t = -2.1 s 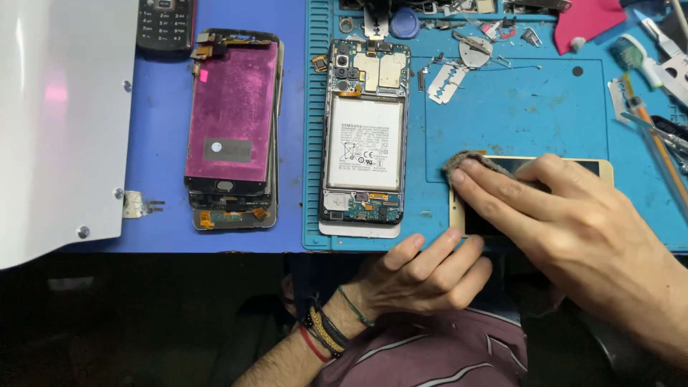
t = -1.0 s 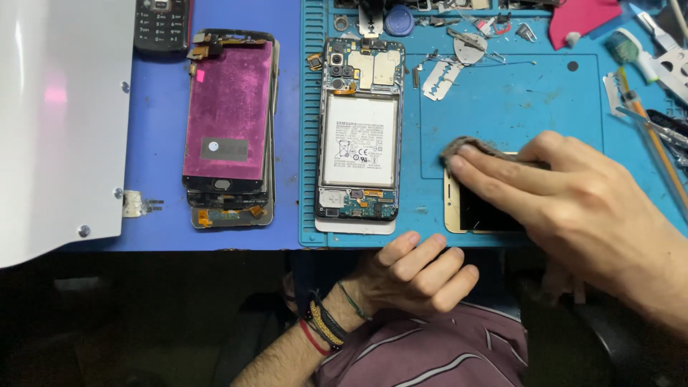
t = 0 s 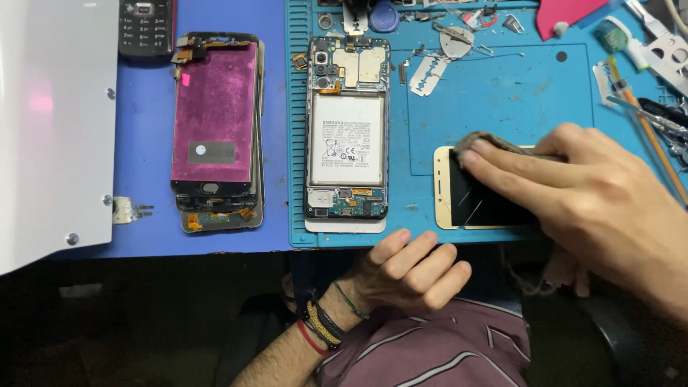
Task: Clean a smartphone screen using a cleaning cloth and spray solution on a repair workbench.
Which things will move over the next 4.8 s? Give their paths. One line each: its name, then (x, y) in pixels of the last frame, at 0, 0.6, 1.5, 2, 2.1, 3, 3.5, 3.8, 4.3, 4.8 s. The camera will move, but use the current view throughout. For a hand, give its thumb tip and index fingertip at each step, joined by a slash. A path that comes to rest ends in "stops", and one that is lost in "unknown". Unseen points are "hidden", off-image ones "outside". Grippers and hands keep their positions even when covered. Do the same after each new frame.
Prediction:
gray cleaning cloth: (484, 143) (476, 178) (489, 207) (489, 154) (489, 205) (484, 198) (486, 171) (470, 175) (479, 180) (498, 140)
left hand: (464, 257)/(464, 264) (463, 260)/(465, 267) (461, 259)/(464, 267) (452, 251)/(461, 267) (459, 257)/(463, 268) (459, 261)/(464, 268) (456, 248)/(457, 257) (460, 248)/(458, 250) (463, 243)/(466, 247) (464, 249)/(469, 255)
right hand: (504, 204)/(465, 150) (515, 233)/(470, 191) (523, 265)/(481, 220) (521, 209)/(478, 158) (531, 267)/(479, 217) (526, 263)/(473, 206) (529, 244)/(474, 185) (501, 232)/(463, 188) (501, 239)/(465, 198) (520, 218)/(481, 150)

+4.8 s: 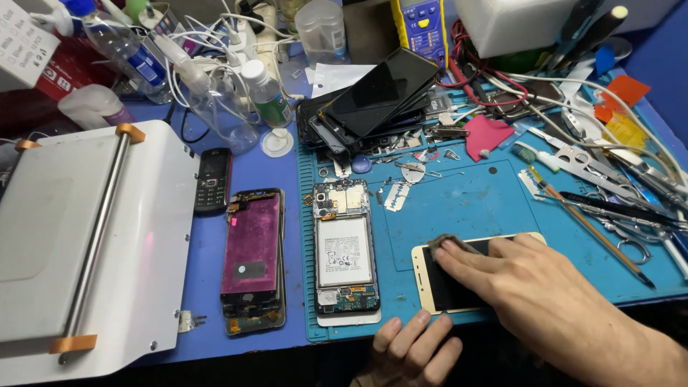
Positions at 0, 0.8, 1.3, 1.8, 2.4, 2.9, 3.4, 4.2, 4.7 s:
gray cleaning cloth: (451, 242) (441, 242) (450, 279) (452, 296) (466, 282) (445, 277) (436, 275) (442, 253) (443, 257)
left hand: (456, 335)/(457, 340) (453, 343)/(454, 348) (457, 346)/(458, 352) (453, 346)/(453, 353) (454, 345)/(456, 352) (453, 345)/(455, 351) (454, 345)/(456, 352) (460, 350)/(459, 354) (466, 357)/(462, 354)
right hand: (488, 301)/(440, 250) (491, 293)/(432, 248) (501, 334)/(442, 289) (502, 357)/(443, 308) (520, 337)/(459, 292) (497, 335)/(437, 292) (478, 332)/(422, 287) (498, 307)/(432, 263) (500, 311)/(426, 264)

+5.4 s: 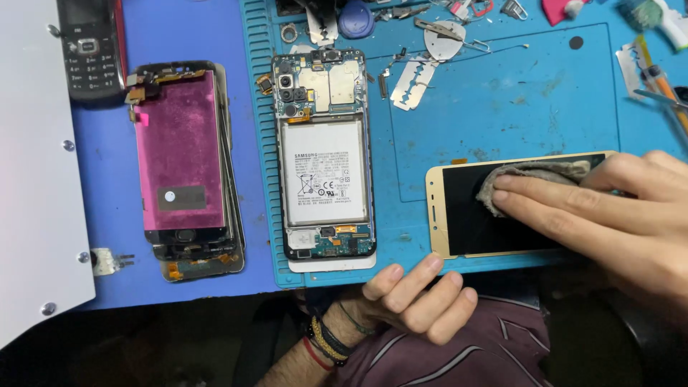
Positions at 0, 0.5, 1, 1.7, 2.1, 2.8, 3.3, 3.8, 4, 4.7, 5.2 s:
gray cleaning cloth: (525, 172) (485, 169) (473, 170) (483, 175) (454, 171) (479, 207) (494, 225) (525, 221) (548, 202) (626, 163) (639, 186)
left hand: (470, 284)/(470, 294) (467, 281)/(469, 291) (466, 282)/(466, 293) (464, 279)/(468, 294) (461, 277)/(463, 289) (451, 276)/(455, 289) (450, 274)/(457, 288) (445, 266)/(452, 280) stops
right hand: (548, 251)/(499, 190) (497, 243)/(450, 179) (497, 250)/(437, 187) (528, 244)/(462, 189) (465, 221)/(427, 189) (504, 275)/(454, 226) (525, 296)/(470, 240) (547, 303)/(495, 236) (562, 279)/(515, 220) (647, 230)/(599, 166) (654, 248)/(611, 184)

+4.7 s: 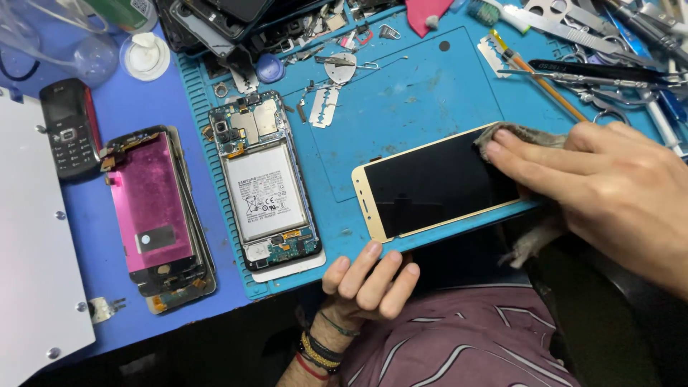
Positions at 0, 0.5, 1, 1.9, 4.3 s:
gray cleaning cloth: (516, 134) (533, 150) (547, 163) (422, 149) (623, 112)
left hand: (407, 255)/(412, 269) (409, 256)/(412, 267) (406, 258)/(409, 269) (404, 252)/(406, 258) (473, 222)/(430, 136)
right hand: (557, 185)/(494, 142) (568, 199)/(508, 154) (593, 222)/(519, 175) (444, 217)/(386, 161) (625, 43)/(633, 5)

